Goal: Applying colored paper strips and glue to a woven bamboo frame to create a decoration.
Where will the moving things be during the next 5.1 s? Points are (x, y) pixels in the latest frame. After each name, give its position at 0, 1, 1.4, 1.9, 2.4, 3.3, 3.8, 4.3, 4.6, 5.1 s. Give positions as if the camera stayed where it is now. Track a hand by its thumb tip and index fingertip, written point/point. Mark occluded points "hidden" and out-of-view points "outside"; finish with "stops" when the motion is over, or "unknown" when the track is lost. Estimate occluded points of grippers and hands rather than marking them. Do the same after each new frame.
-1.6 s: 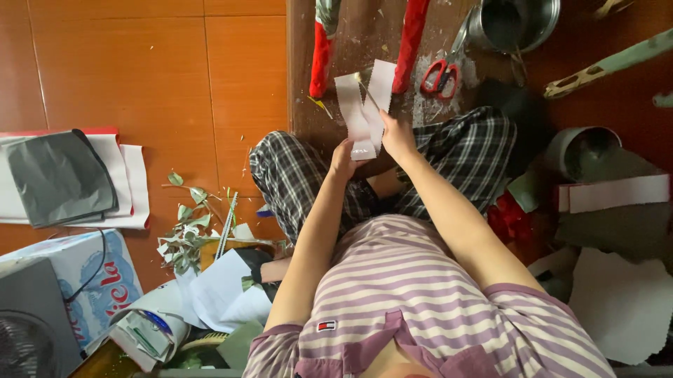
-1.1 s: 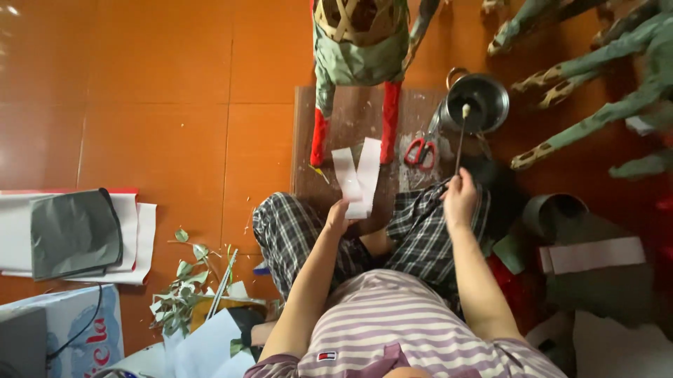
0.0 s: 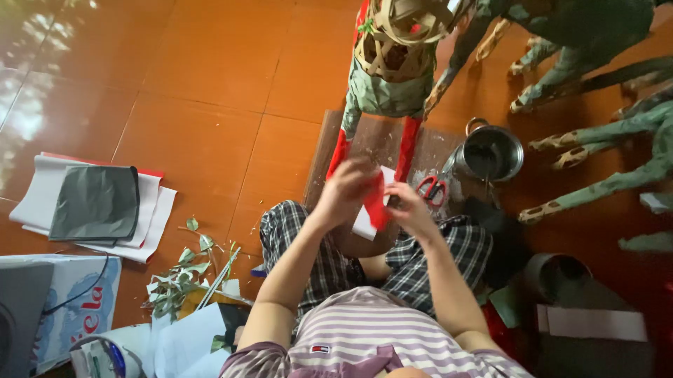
red paper strip with white back: (375, 200) (376, 125) (384, 121) (388, 114) (383, 115) (385, 107) (382, 119) stops
left hand: (368, 188)/(370, 179) (317, 113)/(319, 107) (330, 84)/(336, 85) (337, 71)/(344, 74) (343, 67)/(343, 64) (342, 75)/(353, 57) (318, 173)/(333, 180) (357, 224)/(364, 232) (361, 237)/(363, 230) (355, 235)/(356, 227)
right hand: (383, 209)/(388, 191) (444, 120)/(444, 119) (440, 91)/(433, 93) (442, 91)/(430, 98) (437, 84)/(432, 86) (422, 107)/(424, 71) (367, 212)/(373, 197) (364, 242)/(363, 237) (406, 224)/(408, 220) (487, 196)/(494, 194)

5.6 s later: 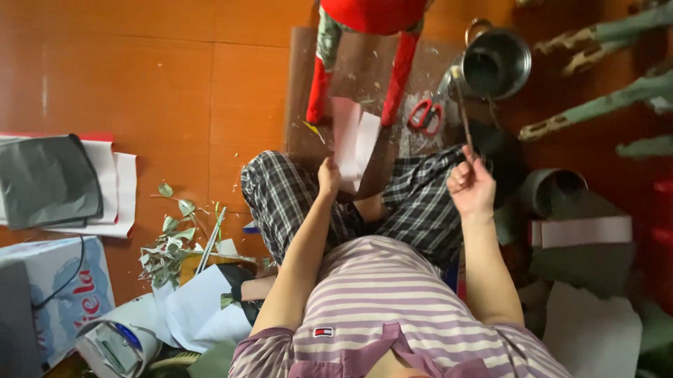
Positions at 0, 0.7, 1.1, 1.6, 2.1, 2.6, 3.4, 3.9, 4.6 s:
thin glue brush: (464, 116) (363, 140) (357, 127) (371, 182) (382, 171) (355, 127) (370, 122) (465, 92) (479, 82)
red paper strip with white back: (346, 139) (336, 132) (331, 134) (332, 126) (330, 126) (330, 136) (334, 139) (327, 132) (340, 114)
red paper strip with white back: hidden (349, 129) (347, 131) (346, 123) (343, 126) (345, 130) (346, 135) (339, 127) (333, 128)
left hand: (335, 162)/(337, 155) (340, 158)/(335, 150) (340, 158)/(335, 155) (341, 151)/(351, 150) (338, 151)/(347, 148) (343, 163)/(348, 163) (346, 178)/(346, 166) (348, 166)/(340, 149) (333, 116)/(333, 107)
right hand: (480, 157)/(465, 150) (383, 160)/(379, 147) (371, 160)/(368, 141) (396, 202)/(394, 195) (402, 195)/(401, 189) (370, 152)/(362, 137) (382, 150)/(376, 137) (450, 130)/(454, 119) (360, 131)/(363, 97)

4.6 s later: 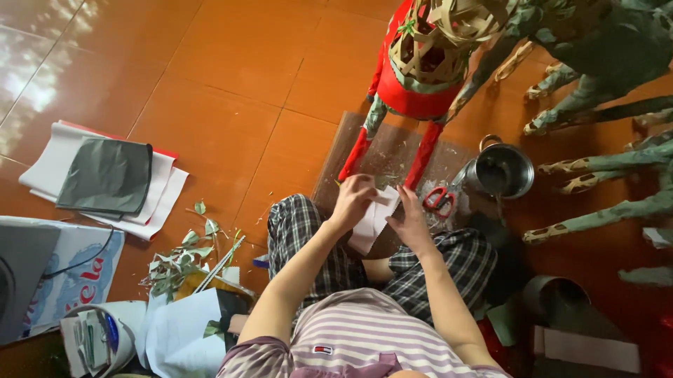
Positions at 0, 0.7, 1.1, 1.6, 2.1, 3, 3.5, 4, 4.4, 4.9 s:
thin glue brush: (500, 202) hidden hidden hidden hidden (486, 195) (478, 199) (489, 207) (430, 278) (372, 203)
red paper strip with white back: (376, 197) (412, 91) (403, 98) (415, 113) (411, 117) (402, 98) stops
left hand: (370, 198)/(373, 190) (341, 65)/(356, 73) (364, 43)/(374, 44) (369, 51)/(379, 28) (356, 53)/(363, 22) (318, 168)/(317, 166) (361, 234)/(344, 221) (364, 235)/(344, 219) (364, 235)/(362, 232) (364, 239)/(368, 231)
right hand: (390, 216)/(399, 189) (483, 99)/(476, 96) (475, 82)/(467, 84) (465, 87)/(467, 71) (471, 105)/(483, 74) (462, 192)/(478, 185) (481, 214)/(484, 204) (490, 222)/(495, 214) (430, 280)/(427, 269) (380, 217)/(381, 222)

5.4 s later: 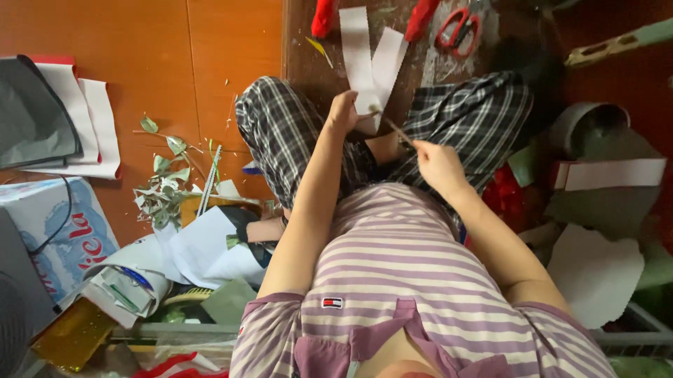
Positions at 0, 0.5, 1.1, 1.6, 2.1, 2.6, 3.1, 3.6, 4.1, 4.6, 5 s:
thin glue brush: (395, 129) (401, 91) (379, 37) (398, 39) outside outside (568, 14) (576, 37) stops
red paper strip with white back: (359, 60) (359, 53) (353, 57) (358, 53) (372, 41) outside outside outside outside outside outside
left hand: (357, 92)/(363, 89) (355, 88)/(365, 84) (355, 105)/(345, 86) (351, 104)/(358, 95) (357, 61)/(360, 50) outside outside outside outside outside outside
right hand: (417, 149)/(413, 141) (419, 118)/(415, 104) (391, 66)/(386, 51) (408, 80)/(403, 59) (534, 23)/(547, 3) outside outside outside outside outside outside

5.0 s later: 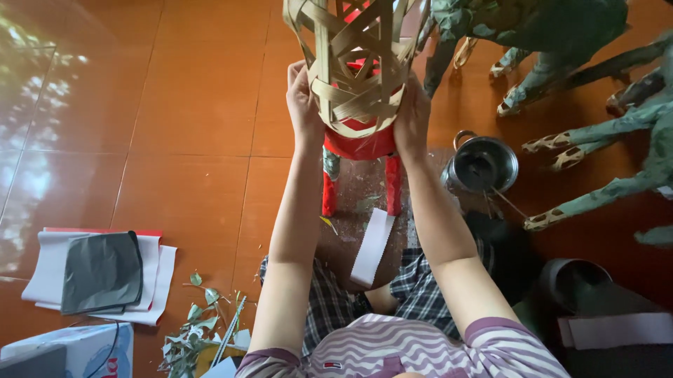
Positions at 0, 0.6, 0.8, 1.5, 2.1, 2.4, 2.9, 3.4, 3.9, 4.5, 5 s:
thin glue brush: (488, 203) hidden hidden hidden (499, 178) (494, 172) (471, 204) (382, 209) (389, 265) (391, 216) (391, 200)
red paper strip with white back: (359, 126) (364, 131) (369, 124) (377, 83) stops
red paper strip with white back: hidden hidden hidden (378, 241) (370, 231) (371, 225) (376, 227) (376, 228) (375, 224) stops
stack of white-backed paper strips: (371, 247) (371, 247) (371, 247) (381, 242) (383, 228) stops
left hand: (323, 70)/(325, 61) (329, 53)/(336, 57) (327, 51)/(331, 45) (360, 251)/(361, 252) (368, 247)/(371, 244) (366, 242)/(372, 238) (369, 247)/(373, 240) (370, 253)/(373, 245) (367, 245)/(372, 245) stops
right hand: (409, 79)/(397, 66) (414, 55)/(398, 50) (415, 55)/(410, 44) (370, 252)/(373, 253) (464, 191)/(467, 188) (483, 183)/(483, 181) (474, 245)/(465, 241) (398, 226)/(395, 225) (409, 286)/(403, 279) (409, 247)/(402, 231) (401, 227)/(396, 215)

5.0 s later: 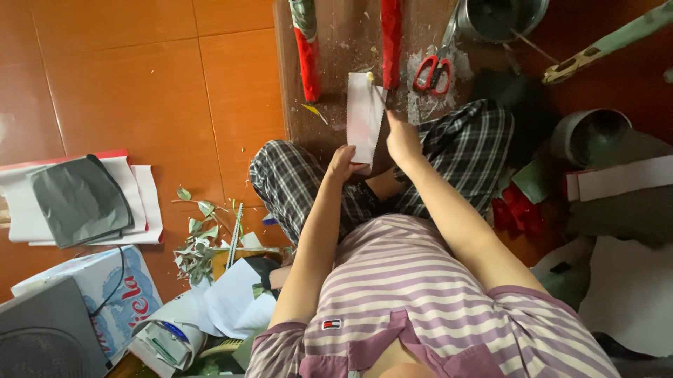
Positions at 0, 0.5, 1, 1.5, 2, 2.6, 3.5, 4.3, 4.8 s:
thin glue brush: (379, 97) (416, 86) (525, 65) (525, 65) (525, 65) (525, 65) (525, 65) (525, 65) hidden
red paper strip with white back: (361, 118) (363, 116) (370, 98) outside outside outside outside outside outside
left hand: (356, 146)/(363, 142) (356, 158)/(363, 141) (363, 112)/(368, 104) outside outside outside outside outside outside
right hand: (394, 126)/(386, 111) (437, 126)/(435, 114) (431, 85)/(431, 54) outside outside outside outside outside outside

